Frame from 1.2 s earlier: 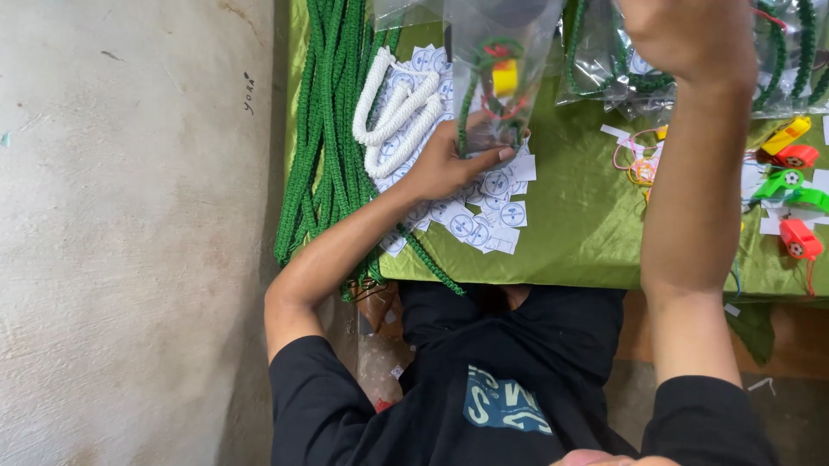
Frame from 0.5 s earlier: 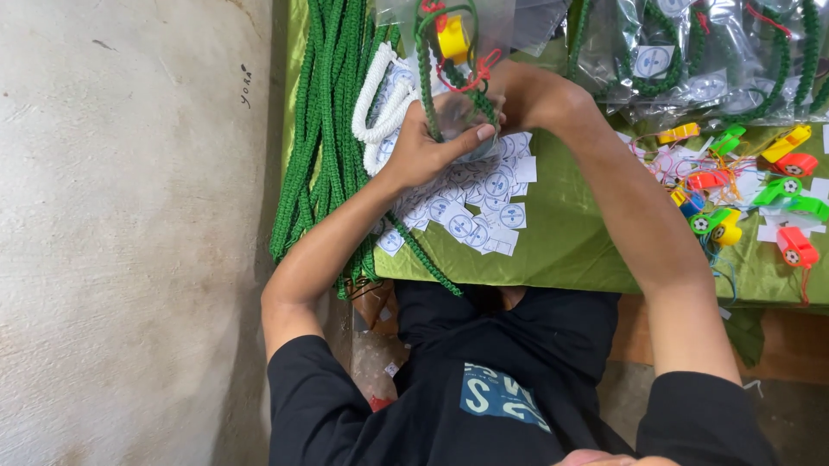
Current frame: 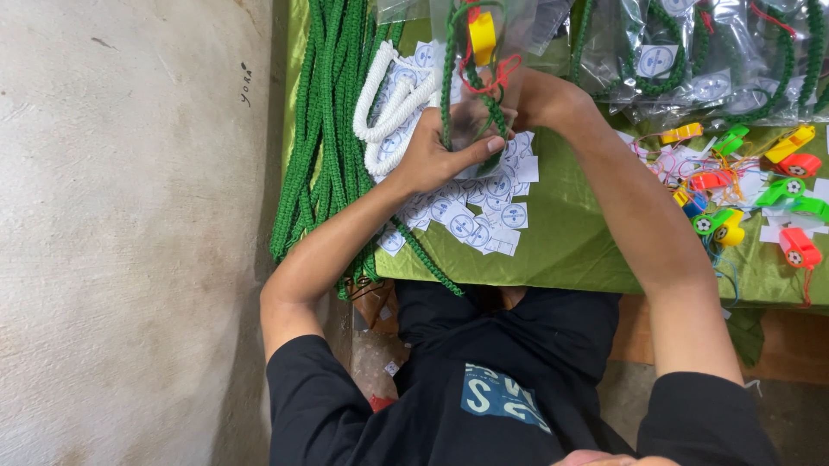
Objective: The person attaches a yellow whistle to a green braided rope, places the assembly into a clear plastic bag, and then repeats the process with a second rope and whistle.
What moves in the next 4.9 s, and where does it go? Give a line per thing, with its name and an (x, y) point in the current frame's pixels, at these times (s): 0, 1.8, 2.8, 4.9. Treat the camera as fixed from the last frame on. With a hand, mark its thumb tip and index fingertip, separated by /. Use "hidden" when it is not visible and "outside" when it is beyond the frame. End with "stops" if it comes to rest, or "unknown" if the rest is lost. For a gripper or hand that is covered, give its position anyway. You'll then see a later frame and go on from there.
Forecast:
clear plastic bag with green rope and yellow whistle: (479, 67) (522, 90) (497, 64) (569, 30)
left hand: (500, 145)/(509, 118) (518, 175)/(519, 147) (509, 159)/(511, 105) (426, 60)/(425, 52)
right hand: (500, 119)/(498, 123) (578, 15)/(579, 2) (538, 99)/outside outside

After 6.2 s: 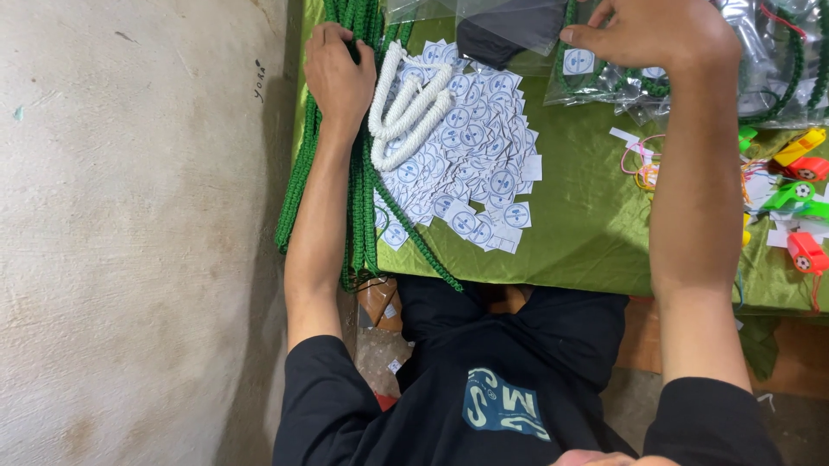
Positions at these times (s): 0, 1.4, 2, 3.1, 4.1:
green braided rope: hidden (571, 155) (509, 158) (445, 204) (446, 197)
left hand: (359, 44)/(348, 38) (517, 277)/(544, 291) (508, 141)/(546, 131) (507, 157)/(515, 147) (523, 165)/(500, 180)
right hand: (573, 38)/(602, 35) outside/(659, 7) (535, 83)/(555, 113) (533, 168)/(527, 183) (544, 153)/(530, 167)

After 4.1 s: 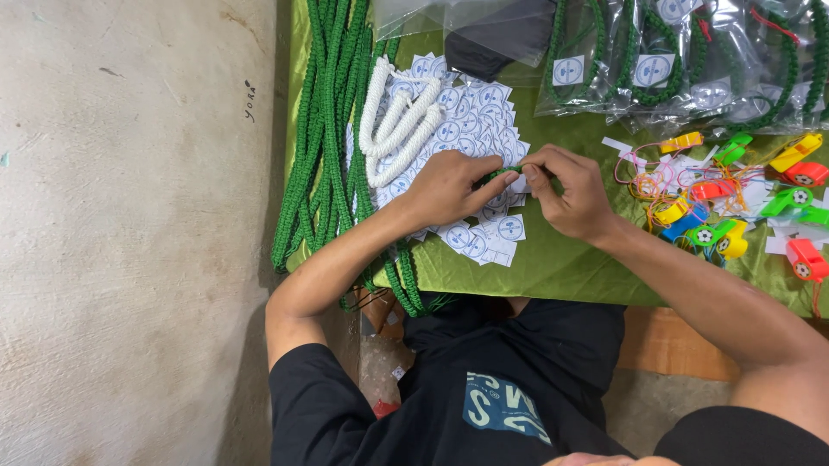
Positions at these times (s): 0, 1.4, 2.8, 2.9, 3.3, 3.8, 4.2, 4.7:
green braided rope: (434, 207) (456, 180) (474, 176) (474, 176) (487, 172) (501, 170) (512, 165) (526, 152)
left hand: (509, 173)/(487, 189) (498, 164)/(500, 185) (506, 170)/(507, 189) (505, 168)/(507, 189) (497, 167)/(510, 185) (504, 174)/(507, 193) (502, 173)/(524, 179) (502, 159)/(508, 182)
right hand: (530, 160)/(517, 173) (580, 138)/(564, 155) (554, 148)/(538, 147) (549, 152)/(533, 150) (575, 132)/(556, 132) (551, 148)/(532, 144) (570, 130)/(551, 132) (607, 109)/(580, 114)

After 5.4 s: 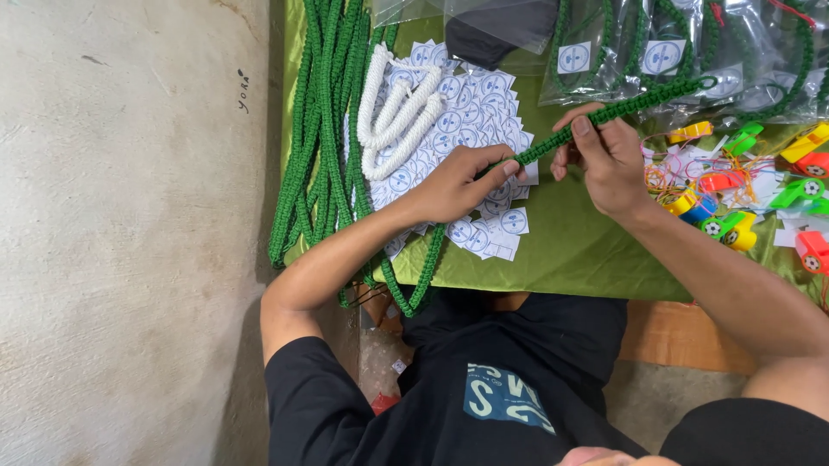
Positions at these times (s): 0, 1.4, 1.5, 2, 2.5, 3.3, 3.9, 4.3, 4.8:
green braided rope: (536, 150) (536, 143) (537, 143) (535, 145) (555, 140) (551, 146) (545, 145) (559, 130) (565, 124)
left hand: (510, 159)/(514, 184) (502, 153)/(515, 174) (502, 153)/(517, 173) (504, 155)/(517, 171) (511, 170)/(521, 188) (515, 184)/(522, 200) (514, 189)/(520, 195) (514, 181)/(512, 199) (515, 192)/(519, 193)
right hand: (582, 117)/(557, 126) (569, 130)/(549, 125) (580, 126)/(550, 125) (551, 148)/(547, 131) (577, 121)/(555, 130) (587, 110)/(561, 122) (555, 138)/(542, 141) stops

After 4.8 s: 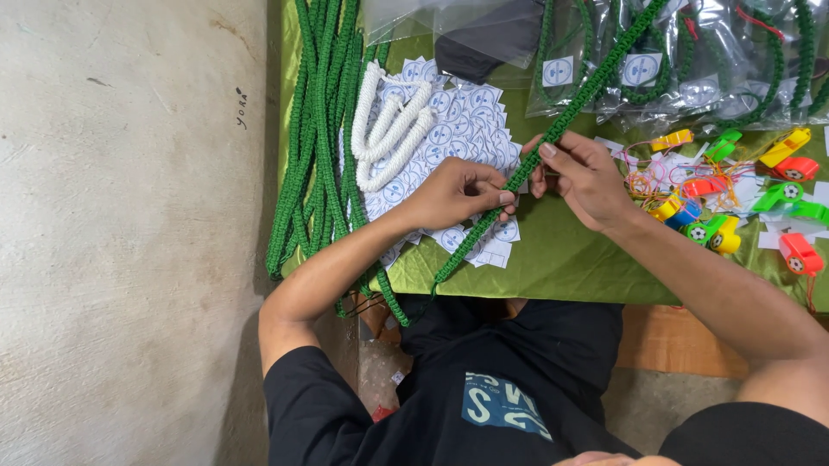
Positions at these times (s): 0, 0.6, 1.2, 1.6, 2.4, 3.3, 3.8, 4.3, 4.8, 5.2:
green braided rope: (554, 132) (562, 126) (567, 118) (572, 109) (588, 100) (585, 91) (597, 94) (590, 93) (589, 96) (579, 105)
left hand: (508, 199)/(512, 200) (509, 199)/(507, 211) (509, 199)/(507, 212) (506, 210)/(518, 195) (507, 202)/(508, 211) (500, 211)/(511, 207) (497, 197)/(514, 198) (497, 220)/(508, 216) (502, 232)/(514, 214) (505, 217)/(509, 212)
right hand: (544, 146)/(529, 149) (546, 144)/(533, 150) (546, 147)/(531, 151) (546, 144)/(532, 149) (557, 131)/(543, 140) (554, 135)/(538, 141) (554, 139)/(541, 137) (544, 146)/(544, 145) (542, 144)/(539, 141) (533, 157)/(530, 152)

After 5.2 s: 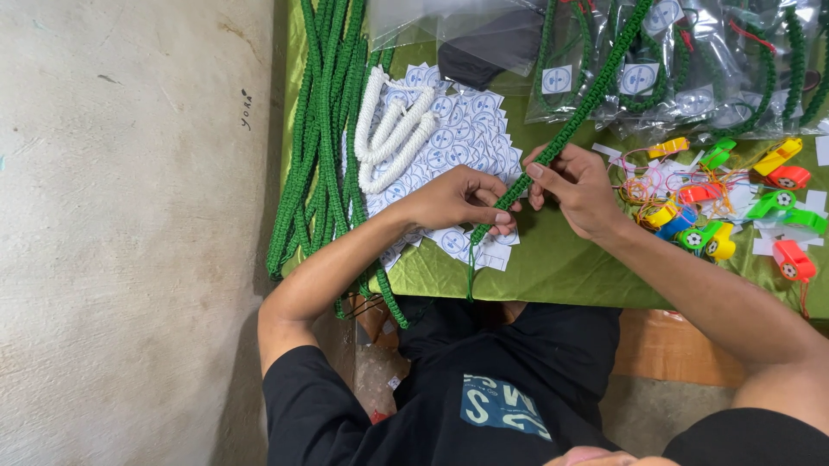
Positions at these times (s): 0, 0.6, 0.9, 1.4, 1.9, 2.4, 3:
green braided rope: (579, 115) (577, 122) (581, 121) (568, 134) (567, 137) (546, 153) (528, 174)
right hand: (534, 165)/(531, 160) (536, 159)/(529, 164) (551, 142)/(540, 150) (528, 161)/(526, 167) (549, 143)/(537, 150) (526, 169)/(520, 173) (520, 177)/(516, 178)

